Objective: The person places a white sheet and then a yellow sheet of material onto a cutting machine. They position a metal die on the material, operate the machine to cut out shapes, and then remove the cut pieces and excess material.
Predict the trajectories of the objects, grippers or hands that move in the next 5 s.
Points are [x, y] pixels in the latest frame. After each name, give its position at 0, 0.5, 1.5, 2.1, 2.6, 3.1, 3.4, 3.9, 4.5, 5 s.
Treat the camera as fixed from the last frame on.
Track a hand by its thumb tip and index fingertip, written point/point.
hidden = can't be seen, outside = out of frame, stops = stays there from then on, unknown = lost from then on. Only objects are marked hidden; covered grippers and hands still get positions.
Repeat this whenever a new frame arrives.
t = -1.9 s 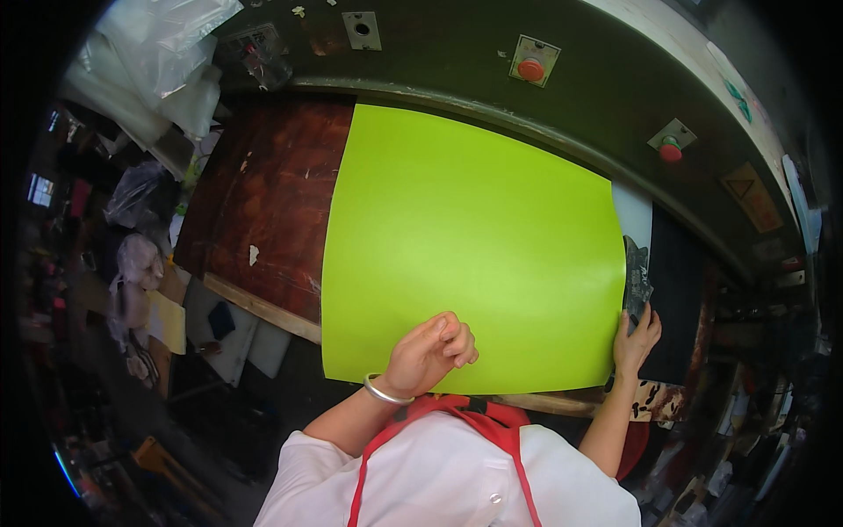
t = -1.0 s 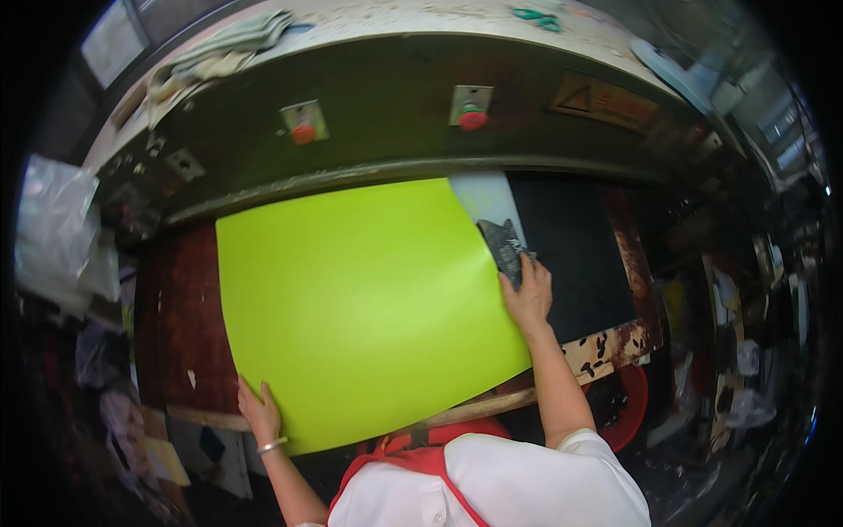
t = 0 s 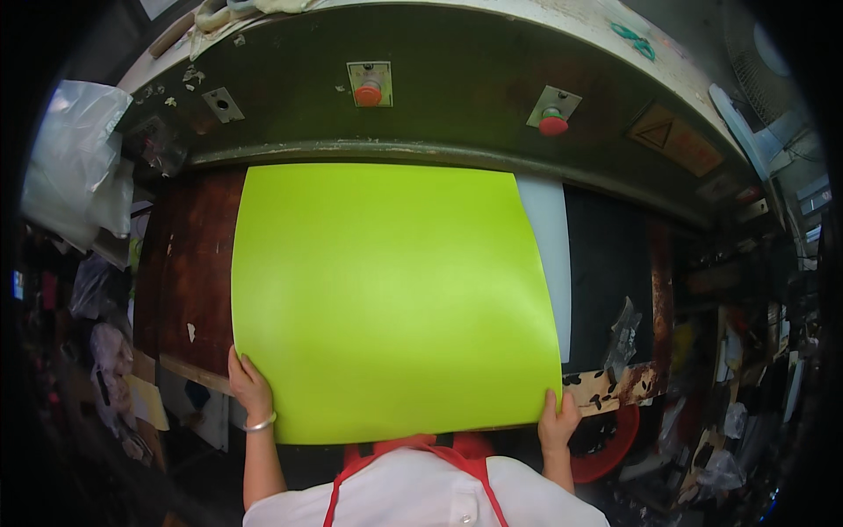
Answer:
large yellow-green sheet: [393, 300] [436, 242] [429, 255] [457, 249] [442, 201] stops
star-shaped metal cutting die: [623, 336] [623, 336] [633, 329] [315, 264] [319, 218] [334, 171] stops
red-brown wooden sliding table: [191, 277] [191, 277] [191, 277] [191, 277] [201, 232] [225, 227] [245, 215] [585, 266] stops
left hand: [243, 356]/[234, 346] [285, 222]/[276, 208] [277, 292]/[273, 280] [293, 291]/[286, 274] [294, 249]/[280, 225] [353, 281]/[360, 265] [362, 259]/[359, 258] [373, 245]/[364, 243] [450, 221]/[436, 221] [453, 217]/[438, 218]
right hand: [549, 392]/[553, 401] [584, 289]/[586, 307] [620, 345]/[640, 339] [335, 304]/[347, 258] [334, 261]/[362, 217] [594, 401]/[587, 399] [597, 419]/[591, 417] [727, 307]/[726, 302] [755, 259]/[765, 259] [758, 258]/[766, 255]

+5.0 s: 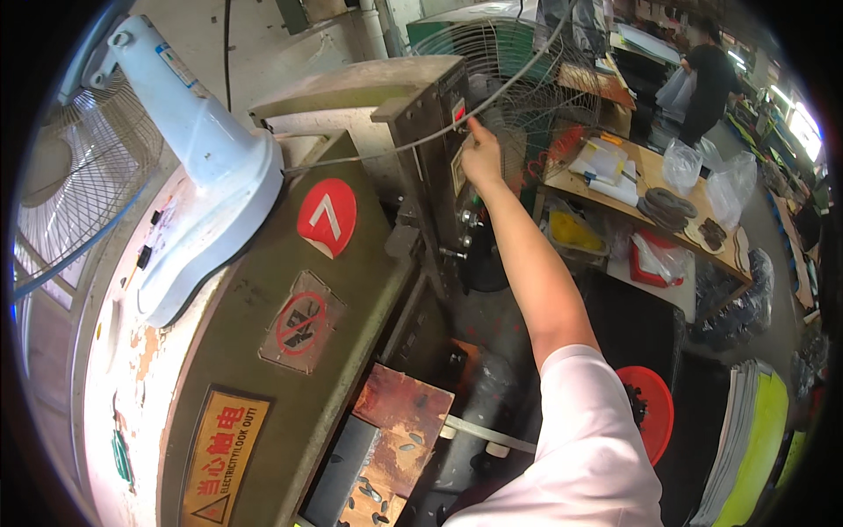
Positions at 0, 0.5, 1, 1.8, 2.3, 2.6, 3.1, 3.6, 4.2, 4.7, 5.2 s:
red-brown wooden sliding table: [395, 441] [395, 441] [395, 441] [395, 441] [395, 441] outside outside hidden hidden hidden hidden
right hand: [470, 141]/[472, 118] [464, 165]/[465, 166] [462, 164]/[463, 164] outside outside outside outside outside outside outside outside

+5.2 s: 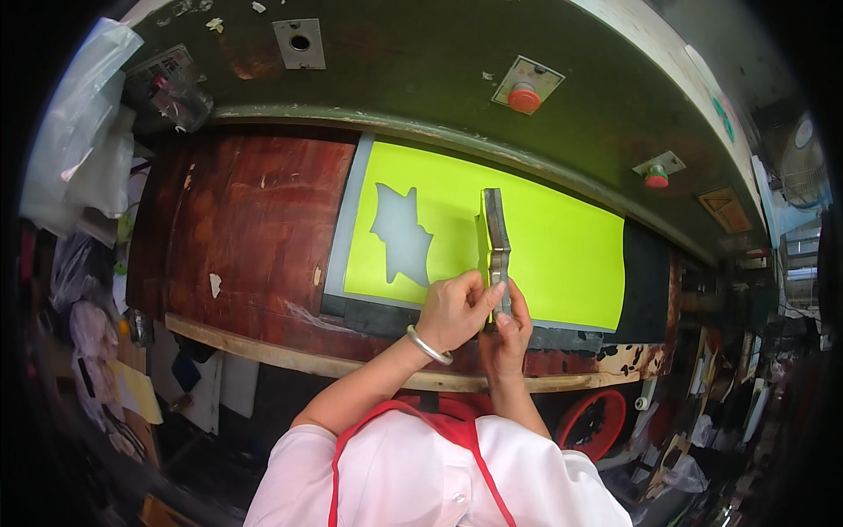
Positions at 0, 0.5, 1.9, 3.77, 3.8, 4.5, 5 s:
star-shaped metal cutting die: [497, 250] [496, 257] [459, 233] [474, 198] [474, 198] [604, 305] [586, 324]
red-brown wooden sliding table: [250, 231] [250, 231] [250, 231] [257, 200] [255, 204] [245, 233] [245, 233]
yellow-green double-star cutout: [483, 250] [480, 261] [270, 273] stops
yellow-green double-star cutout: hidden hidden hidden hidden hidden [595, 306] [576, 330]
left hand: [498, 285]/[476, 301] [491, 284]/[470, 300] [336, 307]/[330, 286] [375, 241]/[380, 237] [375, 236]/[380, 229] [385, 277]/[400, 269] [395, 297]/[433, 298]
right hand: [499, 316]/[501, 279] [506, 320]/[497, 282] [445, 278]/[481, 237] [503, 253]/[530, 223] [487, 245]/[520, 207] [611, 346]/[601, 314] [586, 373]/[575, 332]

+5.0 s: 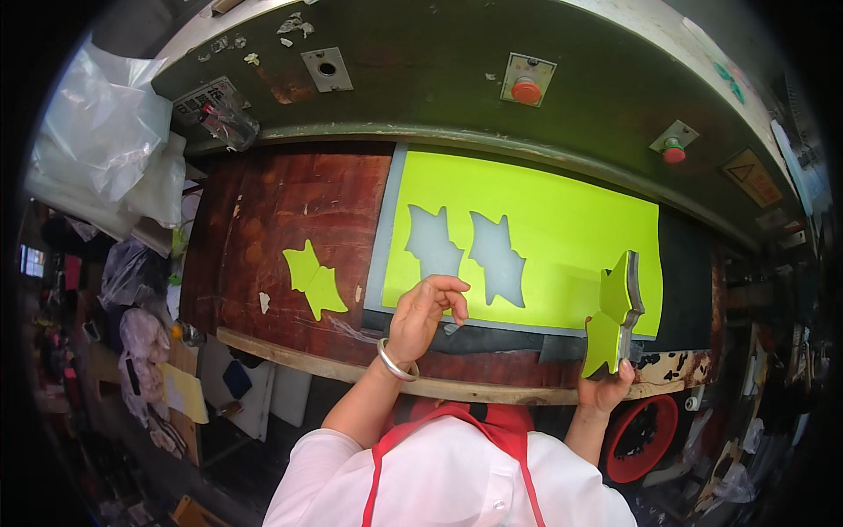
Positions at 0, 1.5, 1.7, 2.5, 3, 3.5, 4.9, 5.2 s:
star-shaped metal cutting die: [622, 314] [598, 298] [592, 300] [624, 284] [555, 247] [558, 248] [548, 296] [646, 360]
red-brown wooden sliding table: [287, 240] [287, 240] [287, 240] [287, 240] [295, 233] [301, 232] [273, 269] [273, 269]
yellow-green double-star cutout: [609, 316] [586, 298] [582, 299] [382, 233] [327, 268] stops
left hand: [426, 283]/[462, 286] [590, 349]/[568, 355] [582, 342]/[563, 354] [361, 264]/[369, 277] [375, 307]/[376, 302] [439, 305]/[436, 306] [458, 328]/[468, 307] [453, 356]/[464, 335]
right hand: [624, 364]/[613, 324] [590, 358]/[588, 314] [583, 363]/[586, 317] [619, 323]/[627, 289] [539, 290]/[576, 248] [663, 201]/[708, 215] [527, 335]/[574, 296] [643, 399]/[646, 363]

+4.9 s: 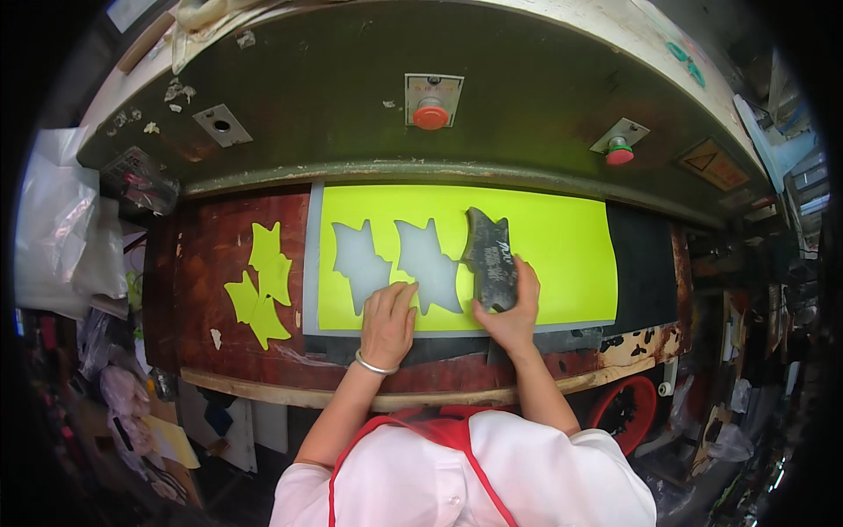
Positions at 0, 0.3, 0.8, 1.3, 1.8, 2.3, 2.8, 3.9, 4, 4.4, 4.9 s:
star-shaped metal cutting die: [490, 260] [601, 307] [627, 328] [564, 289] [563, 277] [577, 261] [579, 261] [591, 282] [592, 284] [490, 306] [475, 303]
yellow-green double-star cutout: hidden [570, 296] [484, 291] [477, 289] [477, 320] [258, 389] [193, 336] stops
left hand: [406, 309]/[411, 288] [409, 336]/[414, 316] [419, 321]/[419, 300] [460, 263]/[448, 256] [454, 311]/[473, 309] [227, 416]/[235, 388] [197, 412]/[205, 394] [381, 415]/[383, 414] [375, 417]/[377, 414] [361, 404]/[363, 402] [359, 404]/[361, 402]
right hand: [476, 302]/[516, 256] [605, 347]/[603, 310] [621, 367]/[629, 334] [549, 323]/[579, 297] [552, 316]/[579, 288] [571, 294]/[592, 270] [568, 292]/[589, 269] [573, 317]/[591, 285] [599, 322]/[588, 287] [542, 335]/[480, 317] [525, 328]/[468, 315]

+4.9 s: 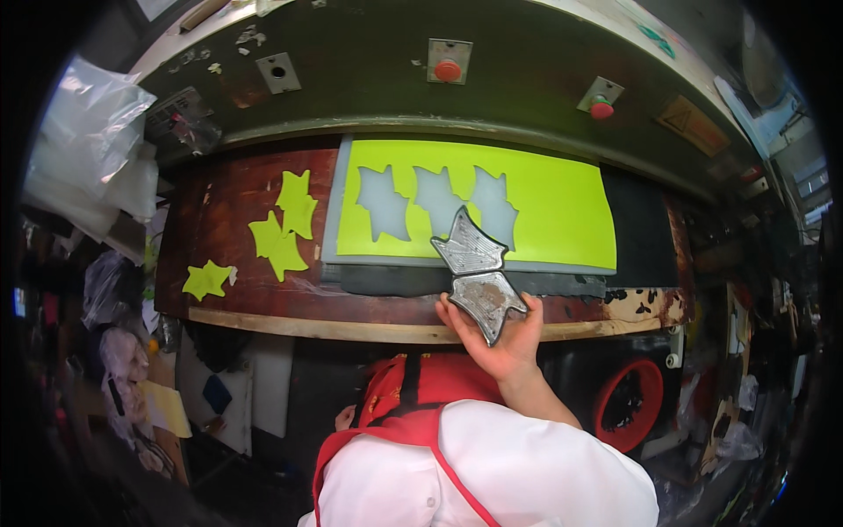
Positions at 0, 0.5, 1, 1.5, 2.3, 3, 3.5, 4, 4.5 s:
star-shaped metal cutting die: [478, 274] [455, 282] [325, 311] [245, 309] [199, 286] [182, 264] [181, 270] [219, 299] [299, 353]
green-handled tool: hidden [152, 293] [152, 293] [152, 293] [152, 293] [148, 290] [117, 309] [82, 302] [170, 350]
left hand: [356, 406]/[359, 405] [381, 407]/[385, 412] [256, 431]/[258, 421] [188, 415]/[190, 402] [182, 301]/[185, 296] [165, 292]/[175, 279] [139, 288]/[142, 279] [127, 296]/[117, 274] [199, 358]/[210, 338]
right hand: [526, 294]/[471, 282] [482, 288]/[446, 286] [357, 311]/[335, 310] [253, 300]/[251, 306] [199, 284]/[204, 283] [177, 270]/[193, 267] [173, 274]/[190, 269] [220, 315]/[225, 291] [308, 395]/[300, 350]

